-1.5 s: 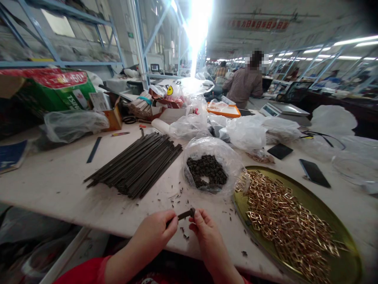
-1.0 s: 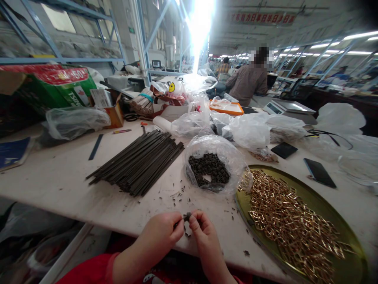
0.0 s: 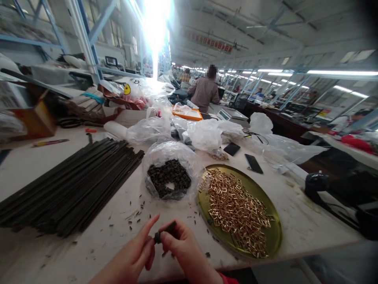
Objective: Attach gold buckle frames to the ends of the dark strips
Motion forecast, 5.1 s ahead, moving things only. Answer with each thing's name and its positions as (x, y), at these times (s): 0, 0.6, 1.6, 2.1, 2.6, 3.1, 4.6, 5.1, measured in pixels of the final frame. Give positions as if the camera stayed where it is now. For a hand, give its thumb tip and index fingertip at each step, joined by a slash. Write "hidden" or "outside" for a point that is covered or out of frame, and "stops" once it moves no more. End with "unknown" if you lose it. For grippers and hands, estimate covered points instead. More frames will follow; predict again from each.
dark strip: (164, 232) (165, 234) (149, 244) (138, 226) (135, 236) (126, 244) (123, 247) (133, 234)
gold buckle frame: hidden hidden hidden (145, 237) (142, 242) (134, 249) (136, 256) (138, 250)
left hand: (151, 239)/(154, 218) (157, 245)/(158, 222) (139, 253)/(137, 271) (146, 230)/(143, 235) (143, 244)/(139, 249) (135, 249)/(128, 258) (134, 250)/(123, 269) (140, 241)/(132, 251)
right hand: (161, 236)/(162, 235) (162, 234)/(161, 241) (216, 190)/(213, 193) (141, 240)/(142, 245) (147, 231)/(145, 243) (135, 250)/(136, 253) (134, 260)/(130, 251) (136, 248)/(134, 246)

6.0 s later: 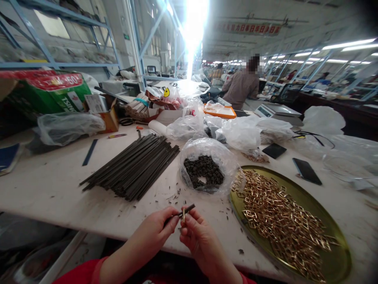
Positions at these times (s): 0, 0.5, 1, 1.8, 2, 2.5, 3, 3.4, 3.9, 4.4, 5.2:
dark strip: (178, 215) (176, 222) (170, 229) (172, 231) (173, 229) (174, 227) (172, 222) (177, 228) (178, 206) (181, 203) (174, 203)
gold buckle frame: (184, 215) (181, 223) (178, 232) (179, 230) (180, 230) (180, 227) (180, 223) (181, 228) (182, 207) (183, 206) hidden
left hand: (179, 218)/(180, 225) (184, 225)/(183, 232) (181, 229)/(175, 237) (180, 233)/(179, 239) (181, 229)/(178, 238) (177, 232)/(180, 230) (174, 224)/(177, 209) (178, 230)/(185, 217) (183, 204)/(182, 210) (187, 201)/(183, 208) (181, 203)/(179, 211)
right hand: (186, 216)/(184, 211) (183, 215)/(181, 220) (187, 231)/(182, 231) (182, 229)/(185, 227) (183, 228)/(186, 230) (188, 224)/(185, 222) (183, 220)/(181, 217) (182, 222)/(182, 215) (196, 187)/(194, 186) (203, 182)/(201, 182) (185, 198)/(190, 204)

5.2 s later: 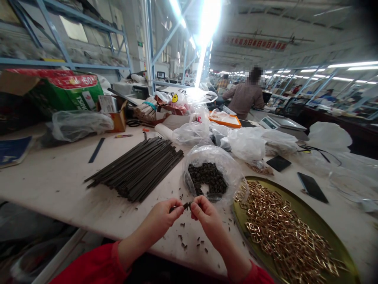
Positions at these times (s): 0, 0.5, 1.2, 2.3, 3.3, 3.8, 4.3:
dark strip: (179, 208) (180, 211) (180, 218) (179, 233) (181, 241) (186, 242) (186, 234)
gold buckle frame: hidden hidden (182, 219) (197, 227) (197, 241) (201, 240) hidden
small dark keeper loop: (190, 205) (189, 206) hidden (189, 231) (193, 237) (195, 239) (191, 231)
left hand: (186, 208)/(183, 216) (187, 211)/(184, 220) (181, 218)/(184, 210) (181, 240)/(190, 235) (182, 244)/(177, 256) (187, 240)/(183, 255) (185, 227)/(180, 244)
right hand: (191, 204)/(194, 210) (190, 208)/(191, 208) (190, 216)/(184, 222) (188, 224)/(186, 228) (189, 238)/(184, 243) (194, 240)/(187, 239) (194, 229)/(186, 224)

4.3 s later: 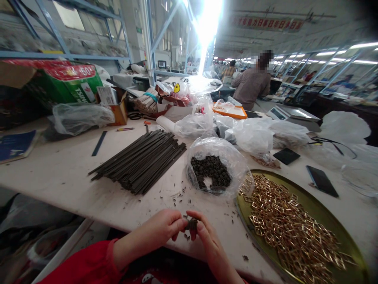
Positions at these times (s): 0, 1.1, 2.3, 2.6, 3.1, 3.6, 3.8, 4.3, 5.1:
dark strip: (188, 226) (180, 196) (173, 199) stops
dark strip: hidden hidden (191, 201) (177, 202) (170, 206) (179, 206) (181, 210) (185, 215) (198, 211)
small dark keeper loop: hidden hidden hidden hidden hidden (203, 190) (203, 194) (194, 211) hidden
left hand: (187, 221)/(181, 237) (170, 167)/(169, 168) (185, 210)/(188, 212) (185, 199)/(186, 200) (177, 204)/(183, 202) (177, 211)/(182, 208) (179, 214)/(185, 212) (184, 216)/(180, 224) (197, 212)/(194, 223)
right hand: (196, 223)/(188, 217) (201, 209)/(201, 200) (211, 184)/(209, 192) (204, 181)/(202, 180) (203, 186)/(202, 186) (204, 188)/(202, 184) (205, 195)/(204, 191) (193, 215)/(194, 209) (254, 199)/(251, 198)

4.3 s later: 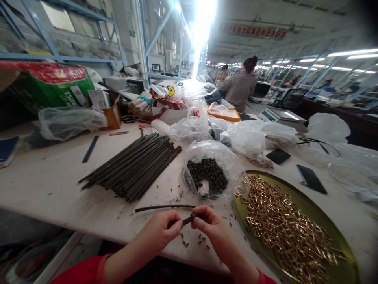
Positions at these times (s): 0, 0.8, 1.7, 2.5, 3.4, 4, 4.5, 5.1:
dark strip: (184, 222) (197, 217) (183, 212) (181, 210) (183, 214) (182, 213) (183, 213) (185, 220)
left hand: (183, 223)/(178, 232) (196, 218)/(193, 230) (198, 218)/(190, 223) (191, 216)/(188, 222) (193, 220)/(188, 221) (191, 216)/(189, 219) (192, 213)/(190, 219) (183, 226)/(188, 227)
right hand: (192, 222)/(193, 215) (252, 201)/(249, 201) (195, 226)/(197, 223) (188, 218)/(191, 219) (194, 213)/(193, 210) (192, 213)/(190, 205) (195, 213)/(194, 204) (199, 216)/(197, 206)

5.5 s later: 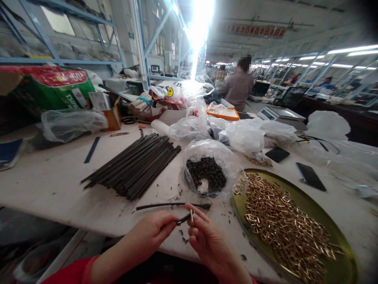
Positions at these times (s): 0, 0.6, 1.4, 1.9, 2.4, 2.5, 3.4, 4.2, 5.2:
dark strip: (181, 221) (178, 224) (177, 225) (174, 227) (174, 231) (175, 231) (178, 228) (185, 213) (181, 208)
gold buckle frame: (191, 216) (184, 225) (183, 225) (182, 229) (185, 233) (185, 233) (183, 227) (190, 213) hidden
left hand: (179, 225)/(183, 230) (188, 225)/(186, 230) (190, 226)/(183, 229) (184, 226)/(178, 232) (187, 232)/(181, 236) (187, 232)/(182, 236) (180, 226)/(180, 238) (193, 213)/(189, 218) (184, 209)/(184, 215)
right hand: (194, 216)/(189, 205) (187, 218)/(185, 220) (186, 218)/(184, 224) (192, 228)/(183, 228) (189, 236)/(190, 241) (190, 233)/(191, 238) (191, 231)/(185, 230) (202, 189)/(200, 191) (189, 208)/(192, 213)

